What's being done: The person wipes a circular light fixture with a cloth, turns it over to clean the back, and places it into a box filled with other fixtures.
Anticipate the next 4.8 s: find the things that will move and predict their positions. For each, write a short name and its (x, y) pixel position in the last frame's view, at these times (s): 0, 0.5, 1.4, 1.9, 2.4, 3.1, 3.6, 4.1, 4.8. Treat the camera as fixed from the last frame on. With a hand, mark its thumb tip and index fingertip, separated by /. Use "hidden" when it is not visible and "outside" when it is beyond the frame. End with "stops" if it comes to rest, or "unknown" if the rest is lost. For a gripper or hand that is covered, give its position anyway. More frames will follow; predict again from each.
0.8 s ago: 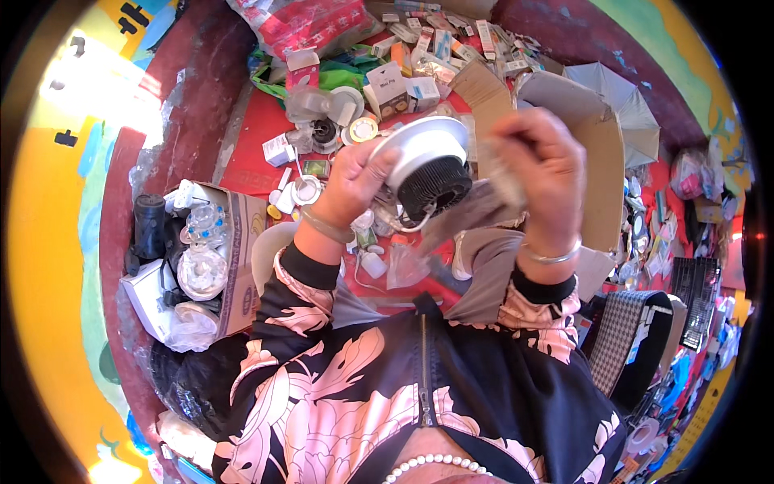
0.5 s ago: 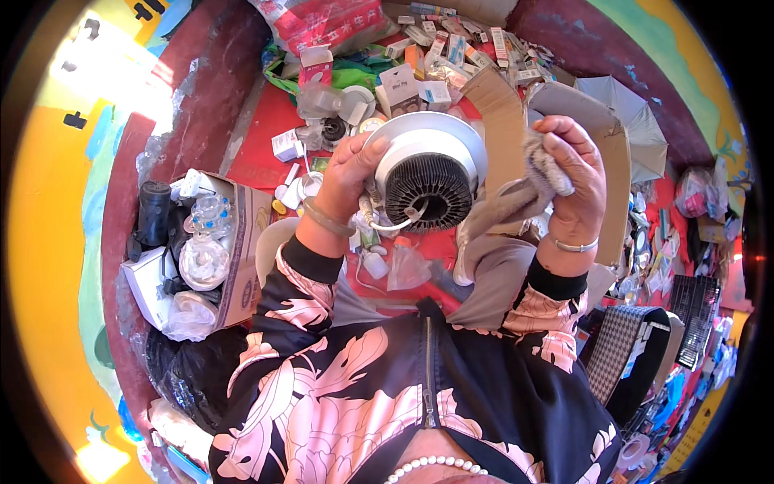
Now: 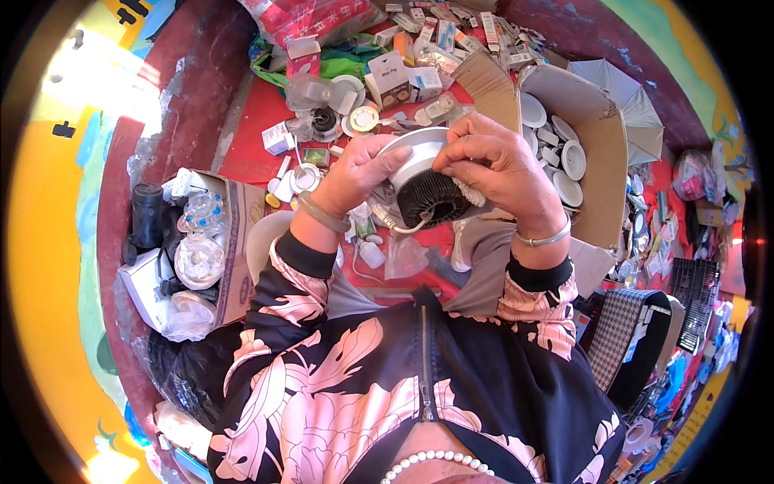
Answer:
white round light fixture with black finned heatsink: (426, 177) (420, 162) (391, 132) (395, 137) (423, 172) (424, 160) (421, 161) (424, 164) (376, 116)
grey-beige cloth: (469, 194) (480, 182) (486, 152) (464, 177) (472, 192) (479, 182) (469, 185) (459, 187) (503, 164)
left hand: (404, 148)/(417, 159) (387, 133)/(408, 134) (327, 111)/(368, 102) (341, 112)/(376, 106) (399, 153)/(415, 150) (392, 138)/(409, 139) (403, 144)/(407, 157) (402, 149)/(405, 157) (320, 111)/(348, 94)
right hand: (453, 171)/(446, 167) (465, 152)/(455, 145) (497, 116)/(495, 103) (459, 143)/(451, 127) (457, 164)/(455, 153) (473, 152)/(466, 144) (459, 153)/(459, 144) (463, 146)/(466, 142) (511, 107)/(511, 93)

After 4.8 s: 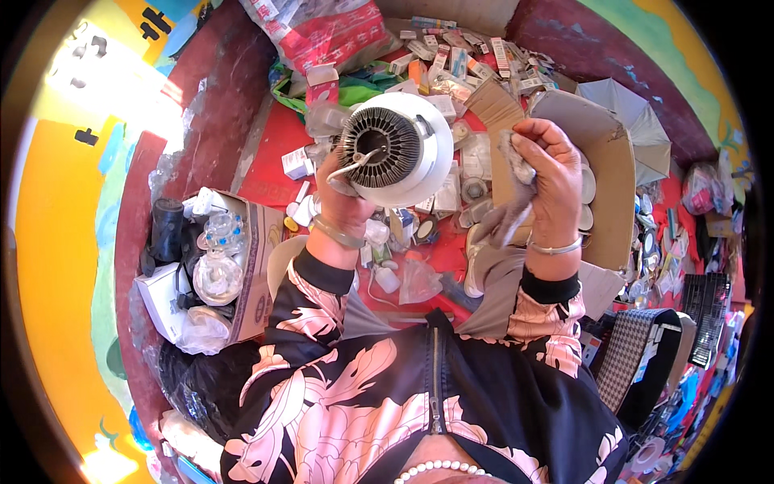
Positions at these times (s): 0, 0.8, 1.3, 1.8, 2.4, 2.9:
white round light fixture with black finned heatsink: (394, 148) (411, 162) (407, 157) (410, 160) (392, 142) (389, 144)
grey-beige cloth: (513, 194) (465, 218) (454, 204) (460, 209) (454, 209) (453, 192)
left hand: (342, 141)/(368, 126) (360, 142)/(393, 132) (356, 142)/(387, 130) (358, 144)/(390, 138) (339, 141)/(368, 125) (337, 139)/(367, 120)
right hand: (519, 139)/(519, 126) (467, 157)/(452, 140) (458, 156)/(456, 138) (469, 159)/(461, 151) (456, 182)/(449, 174) (469, 149)/(466, 140)

